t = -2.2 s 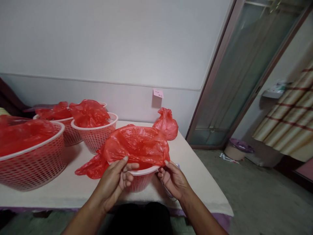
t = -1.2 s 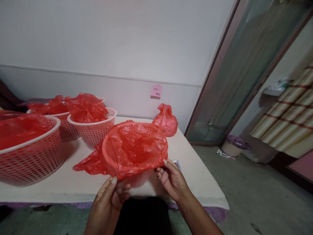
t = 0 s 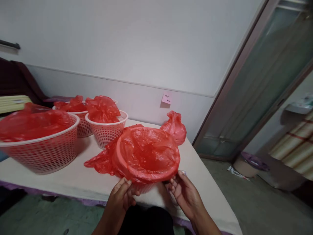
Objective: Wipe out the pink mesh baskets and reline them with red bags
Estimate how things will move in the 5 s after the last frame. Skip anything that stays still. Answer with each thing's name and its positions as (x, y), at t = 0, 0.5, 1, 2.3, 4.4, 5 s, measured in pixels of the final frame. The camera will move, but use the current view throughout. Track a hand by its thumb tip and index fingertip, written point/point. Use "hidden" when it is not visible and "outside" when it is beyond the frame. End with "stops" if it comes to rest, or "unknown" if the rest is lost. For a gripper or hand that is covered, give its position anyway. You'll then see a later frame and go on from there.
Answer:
small pink mesh basket: (147, 164) (143, 167) (146, 167) (144, 167) (153, 184) (169, 180)
red plastic liner bag: (148, 154) (145, 154) (147, 156) (143, 160) (153, 180) (171, 175)
left hand: (133, 180)/(130, 183) (112, 163)/(112, 165) (113, 165)/(112, 170) (124, 171)/(118, 180) (126, 185)/(119, 185) (136, 187)/(140, 189)
right hand: (177, 171)/(177, 172) (169, 175)/(168, 165) (159, 185)/(153, 176) (161, 195)/(152, 182) (195, 190)/(194, 172) (197, 174)/(194, 164)

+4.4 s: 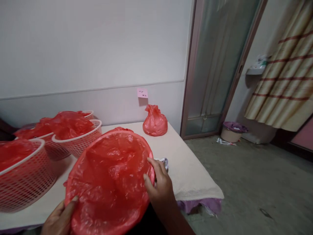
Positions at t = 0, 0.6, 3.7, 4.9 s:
small pink mesh basket: (112, 183) (135, 173) (108, 183) (102, 165)
red plastic liner bag: (112, 180) (135, 168) (117, 178) (99, 158)
left hand: (84, 193)/(83, 195) (91, 191)/(102, 192) (79, 195)/(82, 207) (84, 184)/(85, 185)
right hand: (149, 175)/(148, 159) (163, 159)/(163, 151) (118, 186)/(118, 177) (124, 173)/(118, 165)

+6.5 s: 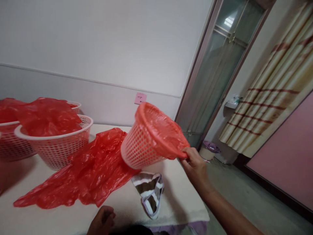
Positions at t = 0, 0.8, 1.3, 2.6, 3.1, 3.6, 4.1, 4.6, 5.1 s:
red plastic liner bag: (161, 131) (156, 129) (156, 126) stops
right hand: (182, 157)/(180, 155) (165, 140)/(163, 140) (165, 154)/(164, 148) (154, 159)/(153, 151) (154, 158)/(153, 152) (155, 169)/(154, 168) (152, 181)/(149, 182) stops

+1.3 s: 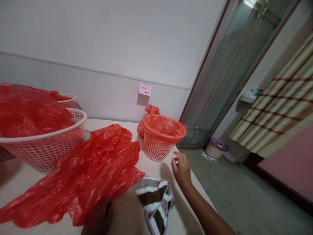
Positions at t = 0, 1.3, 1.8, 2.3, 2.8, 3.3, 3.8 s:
right hand: (173, 158)/(172, 151) (159, 160)/(157, 152) (159, 160)/(158, 152) (161, 174)/(159, 172) (158, 191)/(154, 190) stops

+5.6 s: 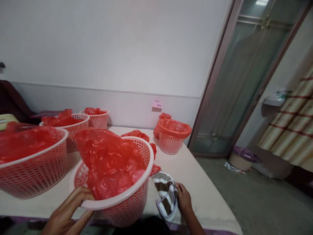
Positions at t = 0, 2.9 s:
medium pink mesh basket: (116, 184) (119, 178)
filled red plastic bag: (112, 165) (118, 161)
left hand: (95, 207)/(95, 199) (115, 199)/(114, 206)
right hand: (176, 184)/(174, 184) (128, 134)/(129, 136)

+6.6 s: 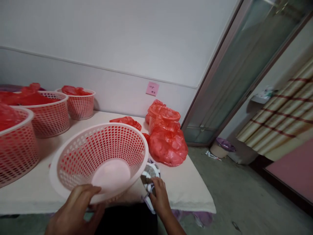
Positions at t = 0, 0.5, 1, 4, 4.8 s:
brown and white striped cloth: (151, 183) (159, 182) (140, 219) outside outside
left hand: (97, 197)/(99, 185) (90, 220)/(83, 197) outside/(136, 227) unknown
right hand: (152, 191)/(151, 178) (165, 185)/(167, 180) outside/(152, 213) (162, 223)/(154, 210) outside/(160, 208)

